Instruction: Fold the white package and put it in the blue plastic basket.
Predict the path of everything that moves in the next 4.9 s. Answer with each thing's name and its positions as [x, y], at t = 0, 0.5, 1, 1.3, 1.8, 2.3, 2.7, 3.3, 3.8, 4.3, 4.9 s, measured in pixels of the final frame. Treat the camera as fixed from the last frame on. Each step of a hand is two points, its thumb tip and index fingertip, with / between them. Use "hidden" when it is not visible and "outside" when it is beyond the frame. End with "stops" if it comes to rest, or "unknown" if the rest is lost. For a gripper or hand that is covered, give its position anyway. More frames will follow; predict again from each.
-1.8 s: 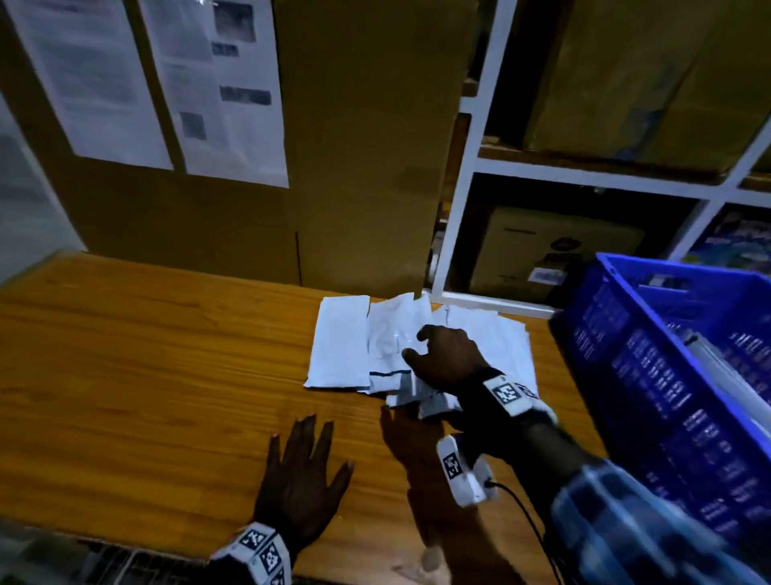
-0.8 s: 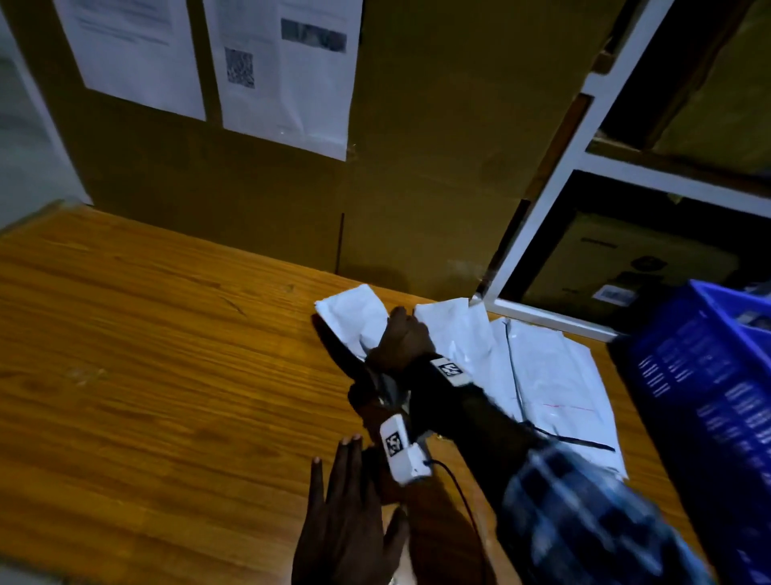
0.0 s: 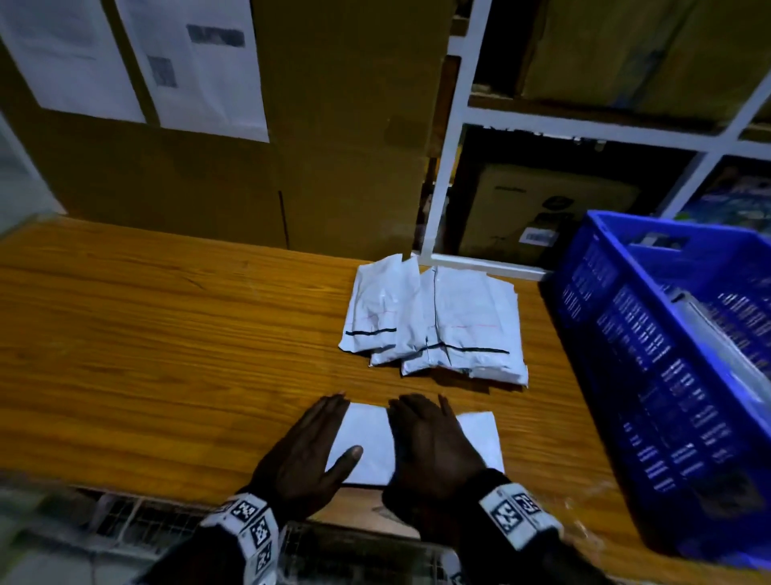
left hand: [356, 451]/[347, 397] [349, 435]/[350, 405] [357, 436]/[361, 402] [373, 434]/[377, 412] [383, 435]/[383, 413] [395, 444]/[400, 416] [426, 439]/[426, 418] [408, 429]/[405, 401] [388, 442]/[391, 410] [376, 431]/[377, 411] [393, 435]/[392, 420]
right hand: [394, 473]/[391, 397] [373, 463]/[373, 422] [378, 452]/[385, 410] [397, 453]/[404, 420] [406, 440]/[411, 411] [417, 432]/[423, 413] [450, 428]/[456, 410] [430, 434]/[442, 405] [406, 439]/[413, 413] [385, 452]/[395, 416] [404, 434]/[408, 415]

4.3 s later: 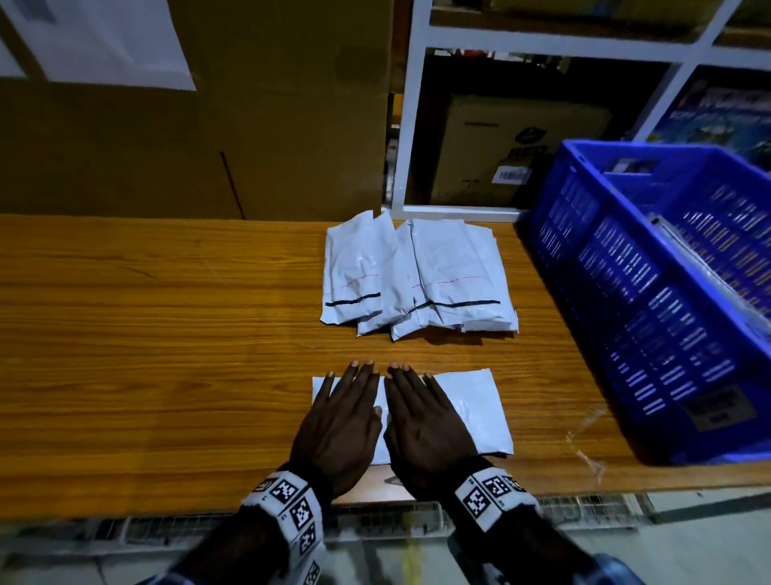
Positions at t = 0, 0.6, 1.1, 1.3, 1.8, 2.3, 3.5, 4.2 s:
left hand: [377, 404]/[373, 381] [395, 405]/[389, 387] [361, 402]/[348, 361] [363, 399]/[347, 357] [389, 410]/[381, 381] [398, 412]/[391, 376] [379, 415]/[372, 385] [391, 432]/[382, 388]
right hand: [389, 423]/[392, 384] [406, 402]/[405, 380] [452, 401]/[457, 365] [467, 399]/[472, 359] [420, 405]/[421, 374] [407, 413]/[408, 373] [417, 417]/[418, 385] [437, 424]/[443, 384]

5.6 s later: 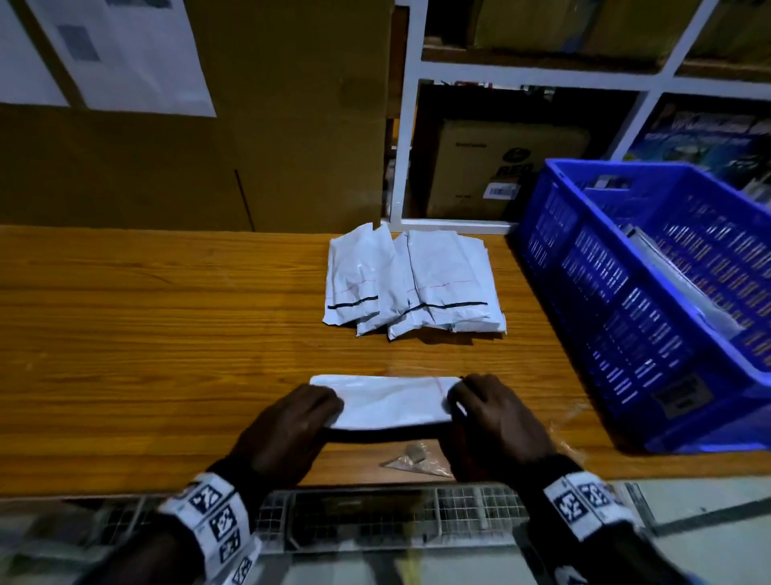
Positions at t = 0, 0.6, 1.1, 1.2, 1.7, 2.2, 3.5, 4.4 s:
left hand: [328, 429]/[342, 409] [357, 412]/[354, 393] [356, 418]/[351, 385] [356, 410]/[353, 384] [366, 418]/[364, 390] [390, 413]/[386, 394] [394, 404]/[388, 377] [359, 410]/[357, 381]
right hand: [460, 424]/[457, 417] [373, 415]/[373, 398] [368, 419]/[370, 393] [377, 402]/[378, 386] [387, 413]/[391, 385] [411, 405]/[413, 385] [416, 395]/[418, 377] [381, 410]/[383, 386]

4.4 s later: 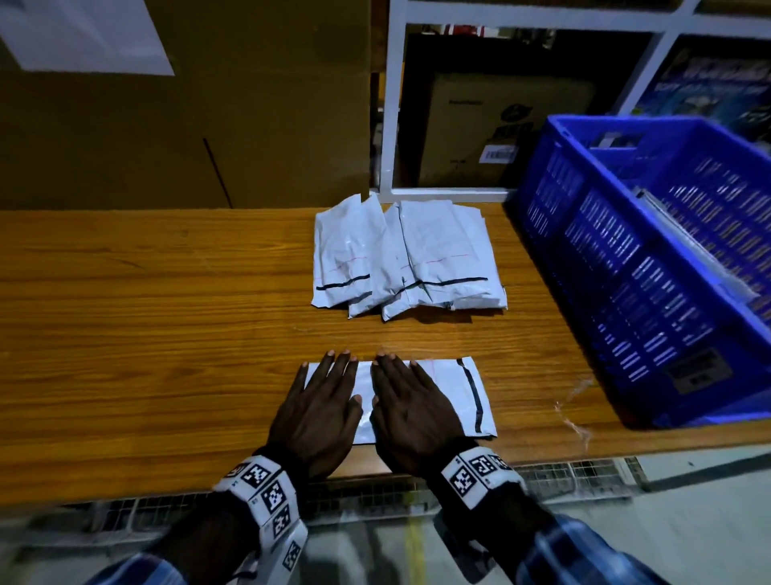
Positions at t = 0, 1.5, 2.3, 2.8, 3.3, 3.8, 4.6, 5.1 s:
white plastic mailer package: [395, 400] [392, 404] [391, 403] [389, 401] [391, 404] [390, 403] [387, 388] [541, 256]
left hand: [355, 398]/[351, 366] [393, 404]/[385, 373] [385, 400]/[381, 373] [349, 388]/[339, 363] [353, 397]/[345, 366] [372, 415]/[364, 377] [318, 429]/[343, 398] [456, 220]/[470, 202]
right hand: [378, 398]/[379, 371] [408, 394]/[412, 366] [397, 396]/[396, 372] [419, 386]/[423, 351] [438, 393]/[444, 356] [400, 409]/[408, 378] [461, 450]/[456, 403] [686, 315]/[670, 288]

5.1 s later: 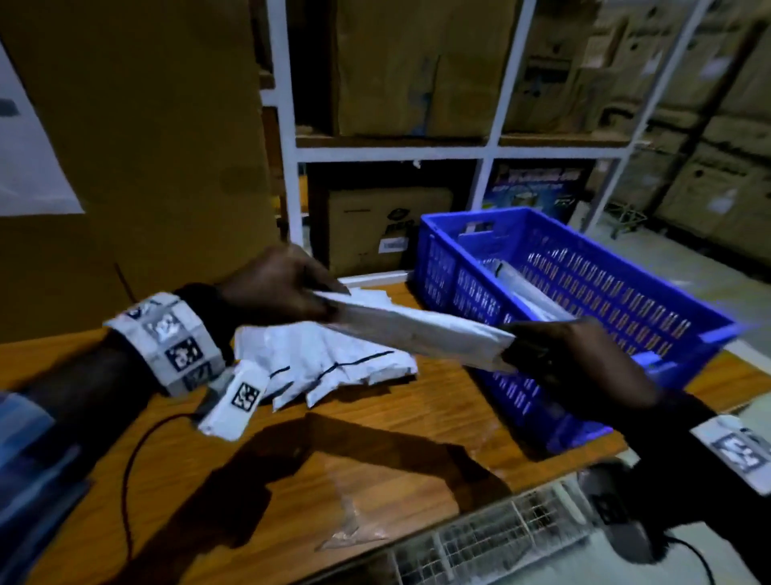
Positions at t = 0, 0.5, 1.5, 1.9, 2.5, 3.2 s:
white plastic mailer package: [412, 330] [618, 202] [556, 283] [537, 306] [534, 312] [601, 281]
left hand: [342, 313]/[350, 298] [524, 162]/[536, 146] [523, 250]/[528, 248] [511, 272]/[514, 275] [517, 278]/[508, 277] [573, 187]/[559, 177]
right hand: [513, 357]/[499, 340] [692, 236]/[696, 213] [593, 286]/[589, 273] [574, 314]/[568, 304] [561, 304]/[563, 307] [594, 196]/[606, 215]

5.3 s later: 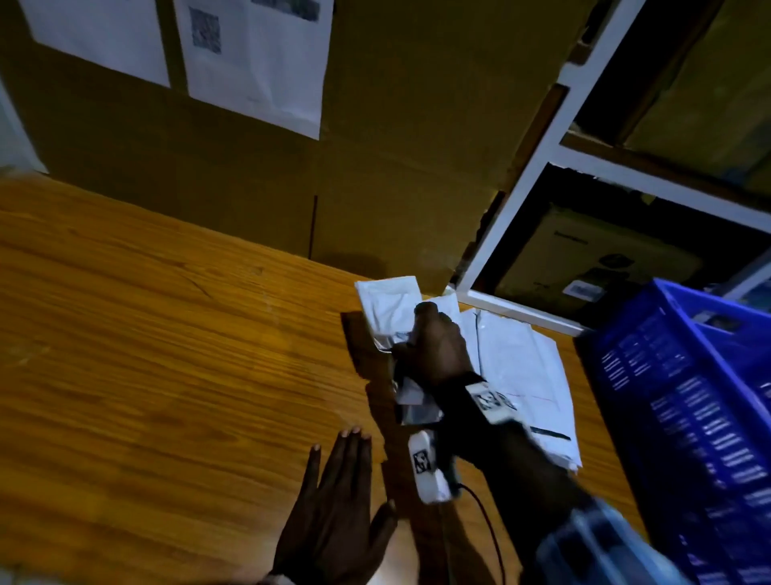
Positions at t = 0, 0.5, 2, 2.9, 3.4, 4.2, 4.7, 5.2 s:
white plastic mailer package: [399, 335] outside [465, 570] [464, 571] [461, 570] [467, 574] stops
left hand: [420, 471]/[392, 421] [424, 569]/[421, 487] [443, 570]/[439, 514] [472, 566]/[463, 519] [501, 582]/[490, 531] [460, 568]/[444, 517] [454, 561]/[439, 510] [435, 559]/[431, 503]
right hand: [400, 350]/[418, 320] outside/[460, 511] [462, 561]/[460, 515] [486, 562]/[482, 519] [530, 565]/[513, 508] [470, 571]/[464, 517] [466, 565]/[462, 517] [449, 561]/[443, 513]

